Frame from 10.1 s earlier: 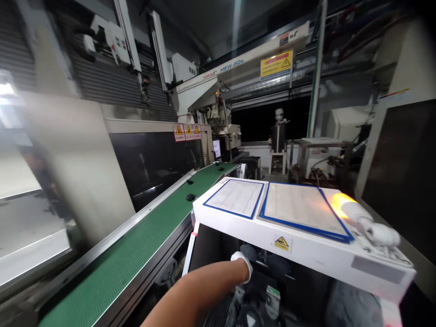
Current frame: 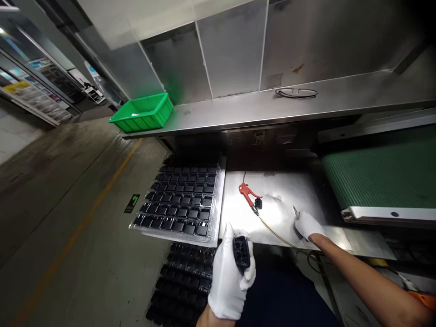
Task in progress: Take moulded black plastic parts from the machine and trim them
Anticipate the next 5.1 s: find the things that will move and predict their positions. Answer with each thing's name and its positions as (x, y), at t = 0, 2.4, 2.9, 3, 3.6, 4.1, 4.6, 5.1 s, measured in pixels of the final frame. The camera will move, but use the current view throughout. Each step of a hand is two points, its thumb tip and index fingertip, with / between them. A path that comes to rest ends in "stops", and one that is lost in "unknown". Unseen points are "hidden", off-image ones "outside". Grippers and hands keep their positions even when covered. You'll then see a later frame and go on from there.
black moulded plastic part: (241, 252) (286, 212) (284, 213) (284, 212) (251, 215) hidden hidden hidden
black moulded plastic part: (258, 203) (258, 203) (258, 203) (258, 203) (258, 203) (258, 203) (267, 201) (280, 210)
white-handled trimming knife: (298, 215) hidden hidden hidden (340, 214) (350, 237) (358, 246) (344, 233)
left hand: (232, 224)/(247, 242) (304, 217)/(278, 208) (297, 213)/(274, 207) (296, 213)/(275, 207) (256, 213)/(249, 209) (264, 203)/(255, 198) (274, 195)/(271, 198) (282, 194)/(288, 200)

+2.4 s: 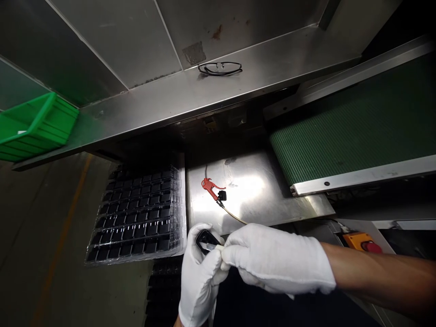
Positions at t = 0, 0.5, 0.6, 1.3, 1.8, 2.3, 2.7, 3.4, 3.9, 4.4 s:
black moulded plastic part: (207, 241) (207, 240) (207, 239) (202, 224) hidden hidden hidden (206, 219) stops
black moulded plastic part: (222, 195) (222, 195) (222, 195) (222, 195) (222, 195) (228, 195) (225, 216) (226, 242) (225, 253) (226, 230)
white-handled trimming knife: hidden hidden hidden (269, 216) (287, 227) (295, 233) (280, 228) (264, 244) (267, 258) (264, 240)
left hand: (223, 243)/(208, 228) (218, 238)/(206, 226) (218, 237)/(207, 226) (206, 222)/(204, 215) (223, 200)/(216, 196) (232, 189)/(230, 191) (219, 204)/(228, 206) (221, 224)/(232, 229) (213, 225)/(231, 235) (212, 219)/(226, 226)

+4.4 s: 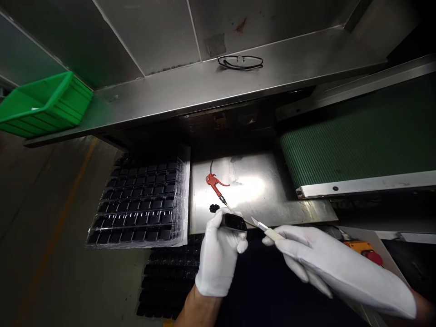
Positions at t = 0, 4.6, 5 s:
black moulded plastic part: (234, 223) (236, 240) (227, 236)
white-handled trimming knife: (272, 234) hidden (272, 203)
left hand: (221, 209)/(236, 218) (242, 244)/(230, 228) (220, 230)/(228, 216)

